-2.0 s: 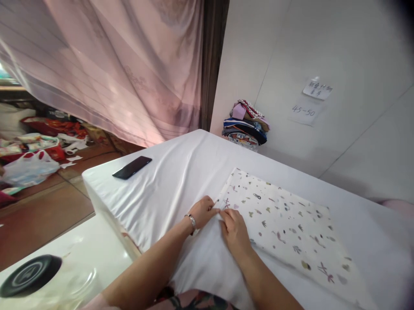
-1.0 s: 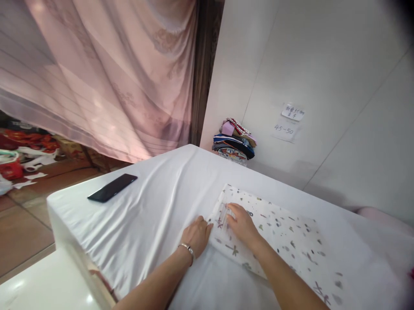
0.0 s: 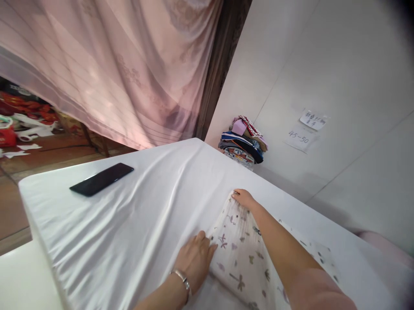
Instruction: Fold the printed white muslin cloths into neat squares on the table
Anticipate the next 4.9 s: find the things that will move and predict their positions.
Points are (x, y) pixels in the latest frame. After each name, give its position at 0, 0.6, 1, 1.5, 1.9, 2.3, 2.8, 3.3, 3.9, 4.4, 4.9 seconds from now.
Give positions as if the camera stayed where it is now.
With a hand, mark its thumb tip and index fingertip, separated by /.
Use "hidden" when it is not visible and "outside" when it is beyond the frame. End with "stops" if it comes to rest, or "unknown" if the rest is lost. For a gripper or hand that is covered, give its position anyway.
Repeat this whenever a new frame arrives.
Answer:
white printed muslin cloth: (260, 254) (261, 254) (264, 254) (263, 254) (263, 251) (262, 250) (263, 250) (257, 249) (270, 253) stops
left hand: (214, 244)/(211, 253) (215, 244)/(210, 254) (214, 245)/(211, 253) (214, 245)/(211, 253) (214, 246)/(211, 254) (214, 244)/(211, 255) (214, 244)/(210, 254) (210, 239)/(207, 245) (210, 236)/(205, 245) (210, 236)/(204, 244) (208, 237)/(204, 236)
right hand: (233, 196)/(232, 195) (237, 197)/(237, 195) (239, 200)/(236, 199) (237, 197)/(235, 198) (236, 197)/(232, 197) (235, 198)/(232, 195) (235, 195)/(235, 192) (232, 190)/(232, 187) (228, 200)/(231, 191) (225, 216)/(229, 203) (254, 222)/(260, 211)

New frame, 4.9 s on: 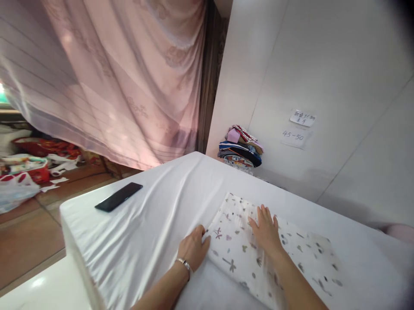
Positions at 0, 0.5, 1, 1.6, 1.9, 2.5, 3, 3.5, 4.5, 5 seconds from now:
white printed muslin cloth: (268, 250) (268, 250) (268, 250) (268, 250) (263, 244) (266, 246) (282, 253) (288, 261) (285, 262) (288, 261)
left hand: (206, 236)/(204, 236) (209, 234)/(206, 230) (216, 225)/(208, 227) (225, 209)/(216, 215) (225, 207)/(217, 214) (234, 203)/(229, 209) (292, 214)/(281, 206) (323, 259)/(309, 241) (281, 241)/(274, 226) (282, 240)/(273, 224)
right hand: (250, 220)/(256, 210) (255, 253)/(256, 238) outside/(312, 289) (262, 252)/(261, 232) (260, 226)/(262, 212) (263, 222)/(264, 214) (306, 224)/(288, 216) (325, 244)/(304, 242) (307, 245)/(311, 241) (317, 246)/(315, 248)

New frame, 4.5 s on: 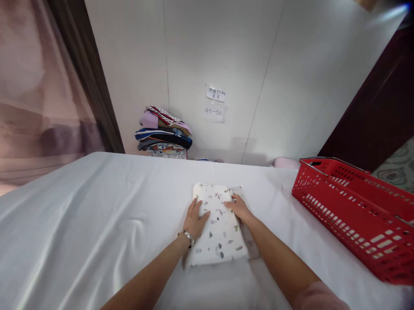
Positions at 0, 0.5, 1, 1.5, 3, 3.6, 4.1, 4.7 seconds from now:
white printed muslin cloth: (216, 224) (218, 222) (220, 222) (227, 221) (231, 220) (218, 226) (211, 225) (214, 228)
left hand: (207, 212)/(201, 202) (206, 211)/(201, 201) (206, 211)/(201, 201) (213, 215)/(206, 204) (225, 269)/(228, 238) (181, 231)/(188, 221) (218, 256)/(218, 234) (208, 225)/(204, 210)
right hand: (226, 203)/(230, 198) (232, 200)/(232, 201) (238, 198)/(237, 197) (240, 203)/(246, 193) (256, 227)/(260, 215) (235, 247)/(231, 233) (210, 204)/(211, 190) (211, 198)/(213, 188)

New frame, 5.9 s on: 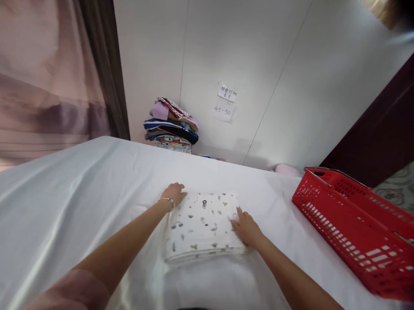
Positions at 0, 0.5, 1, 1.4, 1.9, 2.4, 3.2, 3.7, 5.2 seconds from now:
white printed muslin cloth: (203, 224) (209, 227) (212, 229) (212, 229) (213, 231) (210, 230) (210, 230) (205, 235) (204, 236)
left hand: (187, 194)/(186, 189) (207, 231)/(207, 222) (238, 199)/(234, 202) (236, 199)/(234, 202) (235, 211)/(236, 205) (218, 242)/(215, 220) (175, 276)/(185, 248) (147, 262)/(168, 242) (172, 258)/(177, 258)
right hand: (235, 220)/(239, 207) (242, 202)/(238, 203) (240, 203)/(237, 204) (240, 203)/(238, 205) (243, 201)/(240, 200) (225, 220)/(225, 208) (244, 261)/(234, 243) (236, 280)/(220, 263) (203, 258)/(198, 259)

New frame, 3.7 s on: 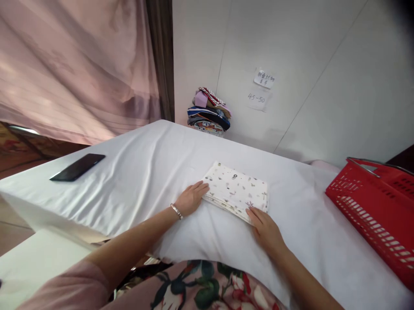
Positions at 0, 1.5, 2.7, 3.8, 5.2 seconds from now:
left hand: (198, 197)/(210, 189) (215, 195)/(217, 197) (208, 192)/(212, 193) stops
right hand: (258, 225)/(246, 211) (235, 201)/(231, 203) (237, 204)/(230, 199) (231, 204)/(221, 196) (229, 203)/(225, 206)

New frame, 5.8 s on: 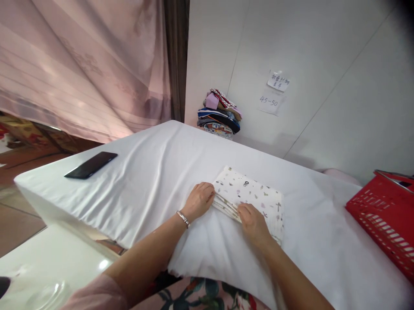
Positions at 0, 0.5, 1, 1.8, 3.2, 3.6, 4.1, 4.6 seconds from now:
left hand: (212, 195)/(216, 195) (211, 193)/(215, 195) (211, 193)/(214, 194) (211, 196)/(214, 193) (277, 227)/(276, 230) (280, 232)/(278, 235) (277, 224)/(274, 232) (277, 226)/(274, 233)
right hand: (242, 213)/(237, 215) (242, 212)/(236, 214) (241, 212)/(237, 212) (290, 245)/(283, 237) (286, 236)/(285, 234) (285, 235)/(285, 232) (282, 235)/(285, 232) (281, 236)/(284, 229)

